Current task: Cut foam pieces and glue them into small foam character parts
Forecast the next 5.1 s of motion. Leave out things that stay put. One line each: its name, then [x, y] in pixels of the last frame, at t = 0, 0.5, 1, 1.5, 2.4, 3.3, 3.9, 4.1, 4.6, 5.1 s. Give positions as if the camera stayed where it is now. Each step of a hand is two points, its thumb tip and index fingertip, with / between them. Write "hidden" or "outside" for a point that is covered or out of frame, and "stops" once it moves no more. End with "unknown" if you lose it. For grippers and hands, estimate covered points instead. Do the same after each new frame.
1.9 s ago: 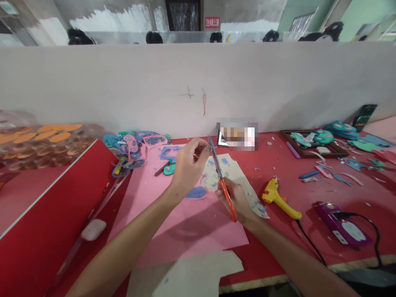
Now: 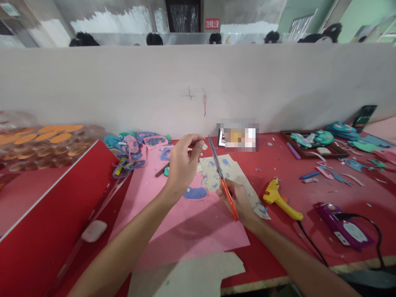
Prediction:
small white foam piece: [205, 147] [207, 149] [206, 149] [209, 147] [212, 150] [210, 149] [207, 146] [205, 145] [211, 149] [213, 147]
left hand: [201, 142]/[205, 143] [207, 142]/[203, 152] [205, 147]/[199, 156] [208, 148]/[207, 142] [210, 153]/[207, 151] [205, 151]/[204, 147] [202, 147]/[202, 143] [202, 144]/[202, 143] [207, 149]/[210, 151] [211, 148]/[212, 147]

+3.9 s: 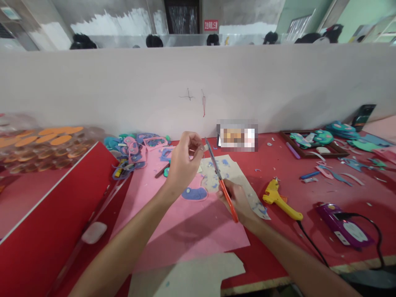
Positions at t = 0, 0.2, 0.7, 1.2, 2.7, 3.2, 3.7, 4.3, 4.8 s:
left hand: [201, 148]/[200, 144] [201, 144]/[201, 143] [206, 149]/[209, 152] [210, 149]/[211, 148] [211, 144]/[207, 152] [207, 143]/[202, 148] [207, 143]/[200, 148] [210, 148]/[207, 140] [211, 147]/[207, 141]
right hand: [213, 190]/[225, 195] [214, 190]/[224, 196] [217, 186]/[225, 193] [220, 184]/[220, 193] [220, 188]/[219, 197] stops

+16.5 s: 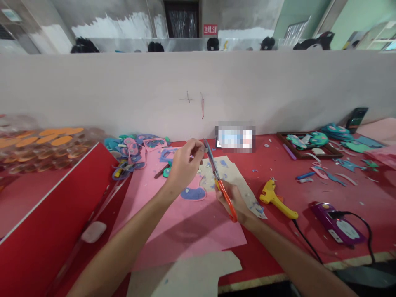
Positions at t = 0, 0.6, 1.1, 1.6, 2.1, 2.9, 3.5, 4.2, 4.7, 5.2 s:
left hand: [202, 150]/[203, 154] [209, 149]/[205, 155] [205, 148]/[204, 154] [207, 148]/[204, 155] [205, 156]/[203, 161] [211, 153]/[209, 152] [212, 154]/[209, 156] [208, 151]/[205, 157] [207, 155]/[204, 157] [207, 150]/[205, 147]
right hand: [213, 189]/[222, 196] [214, 189]/[223, 196] [213, 191]/[222, 197] [218, 186]/[217, 194] [219, 186]/[216, 191] [218, 187]/[212, 188] [219, 188]/[212, 189] [218, 188]/[214, 191] [217, 189]/[213, 191] [218, 189]/[215, 194]

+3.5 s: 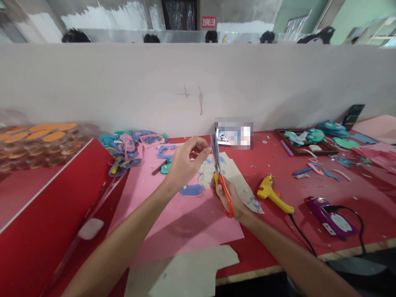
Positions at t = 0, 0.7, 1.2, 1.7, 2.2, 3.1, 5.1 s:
left hand: [210, 150]/[207, 152] [206, 147]/[203, 153] [205, 151]/[202, 153] [205, 145]/[202, 143] [205, 147]/[205, 146] [205, 150]/[206, 141] [205, 150]/[205, 149]

